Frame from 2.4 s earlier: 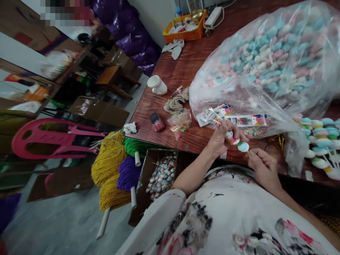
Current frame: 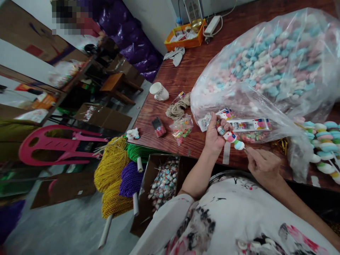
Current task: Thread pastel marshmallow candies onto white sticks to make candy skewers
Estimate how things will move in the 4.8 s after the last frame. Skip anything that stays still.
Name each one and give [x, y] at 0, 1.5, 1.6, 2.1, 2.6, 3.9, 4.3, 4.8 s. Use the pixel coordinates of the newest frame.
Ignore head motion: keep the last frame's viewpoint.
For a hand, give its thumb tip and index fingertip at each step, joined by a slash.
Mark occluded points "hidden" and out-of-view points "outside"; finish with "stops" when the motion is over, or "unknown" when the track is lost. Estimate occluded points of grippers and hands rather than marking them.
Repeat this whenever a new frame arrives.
pastel marshmallow skewer: [229, 136] [227, 134] [227, 134] [223, 132] [222, 135] [246, 143] [252, 153] [232, 167]
clear printed candy wrapper: [224, 131] [223, 131] [224, 132] [221, 130] [220, 133] [246, 143] [252, 153] [232, 167]
left hand: [216, 110]/[220, 122] [231, 122]/[233, 134] [233, 124]/[234, 137] [234, 127]/[231, 135] [207, 115]/[217, 127] [247, 137]/[245, 143] [253, 146]/[255, 147] [253, 161]/[246, 164]
right hand: [250, 152]/[247, 152] [244, 150]/[240, 151] [242, 149]/[239, 153] [246, 153]/[242, 154] [244, 155]/[243, 161] [265, 140]/[260, 134] [257, 150]/[250, 150] [255, 157]/[245, 151]

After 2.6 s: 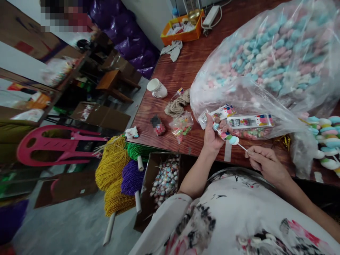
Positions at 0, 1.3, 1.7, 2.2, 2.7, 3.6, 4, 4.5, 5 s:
pastel marshmallow skewer: [224, 132] [249, 140] [255, 151] [234, 165] [238, 164] [244, 162] [243, 162] [249, 153] [250, 151]
clear printed candy wrapper: [221, 130] [249, 140] [255, 151] [234, 165] [238, 164] [244, 162] [243, 162] [249, 153] [250, 151]
left hand: [208, 112]/[218, 124] [250, 135]/[248, 141] [256, 143]/[258, 144] [256, 158]/[249, 162] [249, 169]/[249, 170] [256, 154]/[253, 161] [254, 150]/[251, 155] [260, 145]/[258, 151] [257, 150]/[255, 156]
right hand: [246, 152]/[245, 159] [270, 137]/[264, 131] [261, 147]/[253, 147] [258, 154]/[248, 148] [257, 167]/[259, 177] [321, 122]/[312, 124] [312, 119]/[307, 124] [265, 155]/[257, 151] [259, 153]/[253, 143]

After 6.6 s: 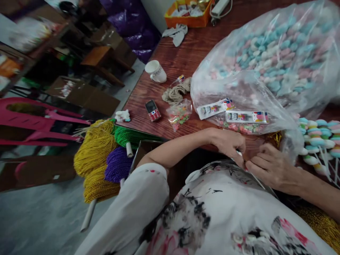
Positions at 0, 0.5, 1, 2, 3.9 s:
pastel marshmallow skewer: [240, 155] [234, 156] [236, 165] hidden hidden
clear printed candy wrapper: hidden [234, 156] [236, 165] hidden hidden
left hand: [243, 171]/[236, 162] [248, 166]/[246, 165] [244, 174]/[243, 176] [235, 122]/[241, 114] [224, 139]/[233, 133]
right hand: [252, 165]/[246, 169] [259, 154]/[246, 153] [257, 171]/[246, 171] [246, 125]/[241, 127] unknown

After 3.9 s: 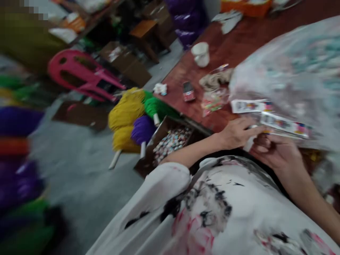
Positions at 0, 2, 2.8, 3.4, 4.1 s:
pastel marshmallow skewer: hidden hidden outside outside [330, 154]
clear printed candy wrapper: hidden [282, 121] [288, 125] [288, 137] [288, 147]
left hand: [254, 135]/[265, 133] [267, 121]/[267, 122] [289, 129]/[270, 125] [285, 138]/[273, 137] [285, 145]/[275, 143]

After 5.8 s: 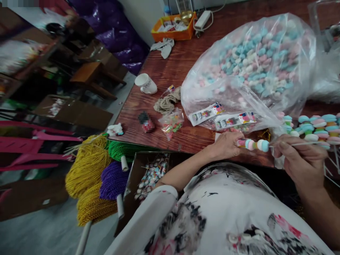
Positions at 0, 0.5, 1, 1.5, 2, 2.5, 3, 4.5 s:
pastel marshmallow skewer: [253, 145] [251, 141] [252, 137] [253, 146] [254, 150] [249, 144] [256, 144] [242, 155]
clear printed candy wrapper: [239, 143] [239, 144] [240, 141] [241, 152] [248, 154] [242, 148] [245, 151] [234, 161]
left hand: [253, 153]/[240, 146] [251, 155]/[242, 141] [252, 155]/[248, 133] [251, 170]/[251, 155] [257, 166]/[254, 160] [248, 162]/[256, 146] [247, 163]/[243, 162] [240, 140]/[245, 146]

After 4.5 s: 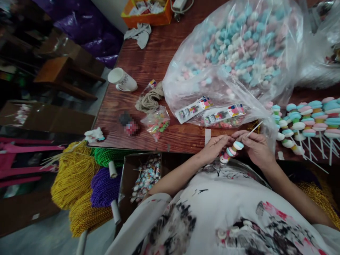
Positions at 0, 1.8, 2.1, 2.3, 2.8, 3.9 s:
pastel marshmallow skewer: [232, 151] [252, 133] [273, 143] [264, 145] [246, 148] [255, 153]
clear printed candy wrapper: [225, 158] [234, 142] [228, 133] [236, 133] [234, 131] [239, 134]
left hand: [229, 137]/[235, 141] [240, 152]/[239, 141] [231, 141]/[234, 133] [239, 141]/[242, 127] [234, 142]/[241, 121] [221, 141]/[218, 145]
right hand: [242, 138]/[239, 141] [289, 116]/[282, 122] [282, 134]/[278, 129] [247, 141]/[235, 134] [241, 138]/[238, 142] [247, 140]/[254, 149]

